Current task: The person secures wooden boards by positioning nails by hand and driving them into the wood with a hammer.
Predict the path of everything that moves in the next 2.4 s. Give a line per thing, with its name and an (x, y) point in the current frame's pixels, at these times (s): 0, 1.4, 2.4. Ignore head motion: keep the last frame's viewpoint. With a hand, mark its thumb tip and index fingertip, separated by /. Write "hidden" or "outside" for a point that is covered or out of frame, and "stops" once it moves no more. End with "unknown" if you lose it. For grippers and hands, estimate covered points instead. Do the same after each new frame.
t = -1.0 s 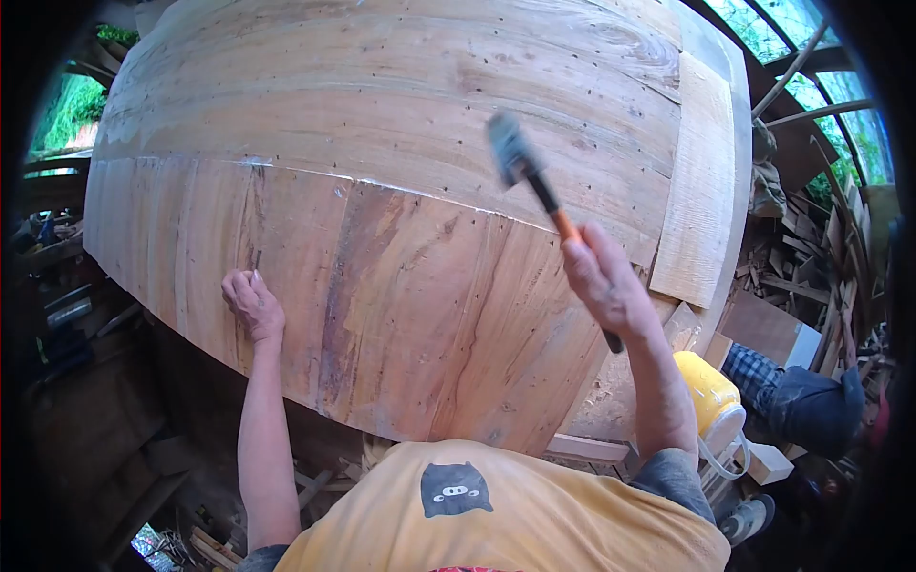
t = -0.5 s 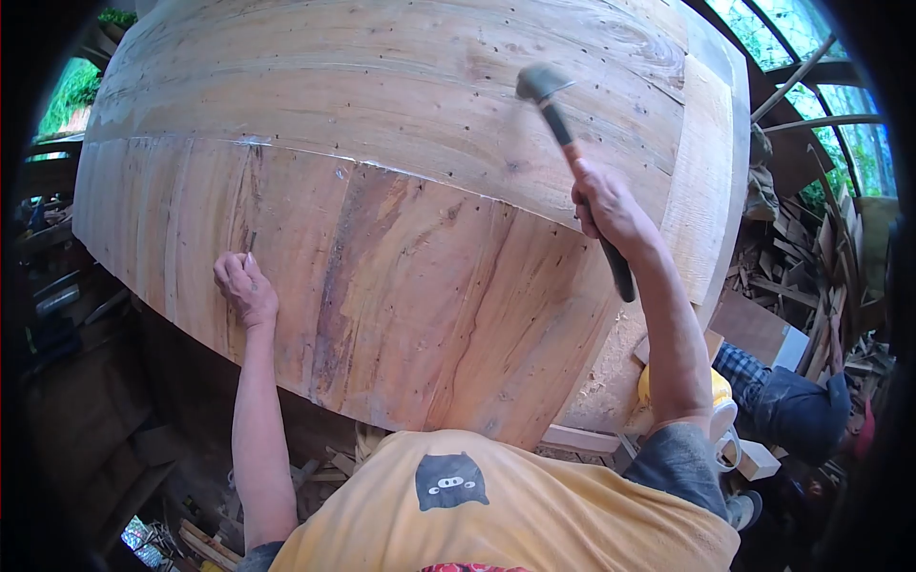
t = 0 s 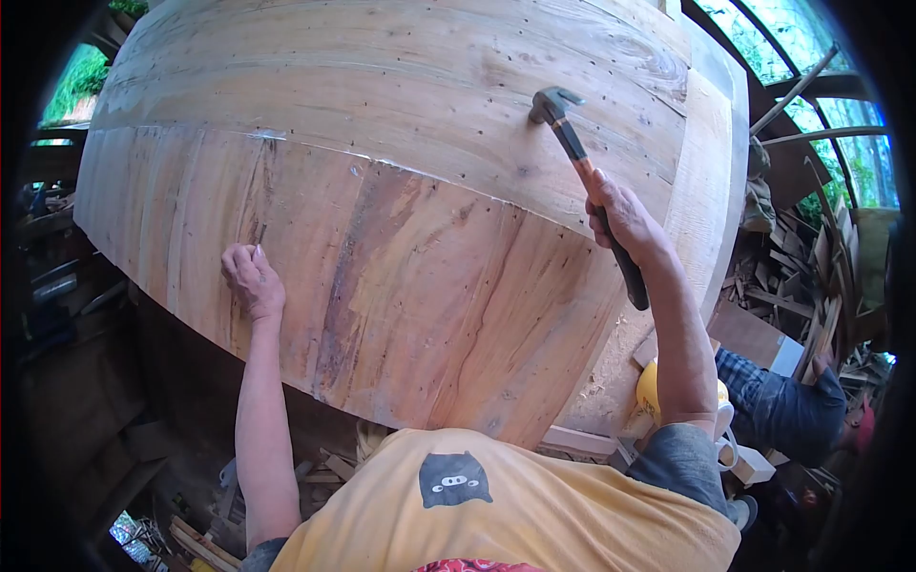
claw hammer with orange and black handle: (584, 172) (447, 363) (546, 352)
right hand: (594, 172)/(593, 212) (463, 392)/(479, 377) (527, 379)/(556, 374)

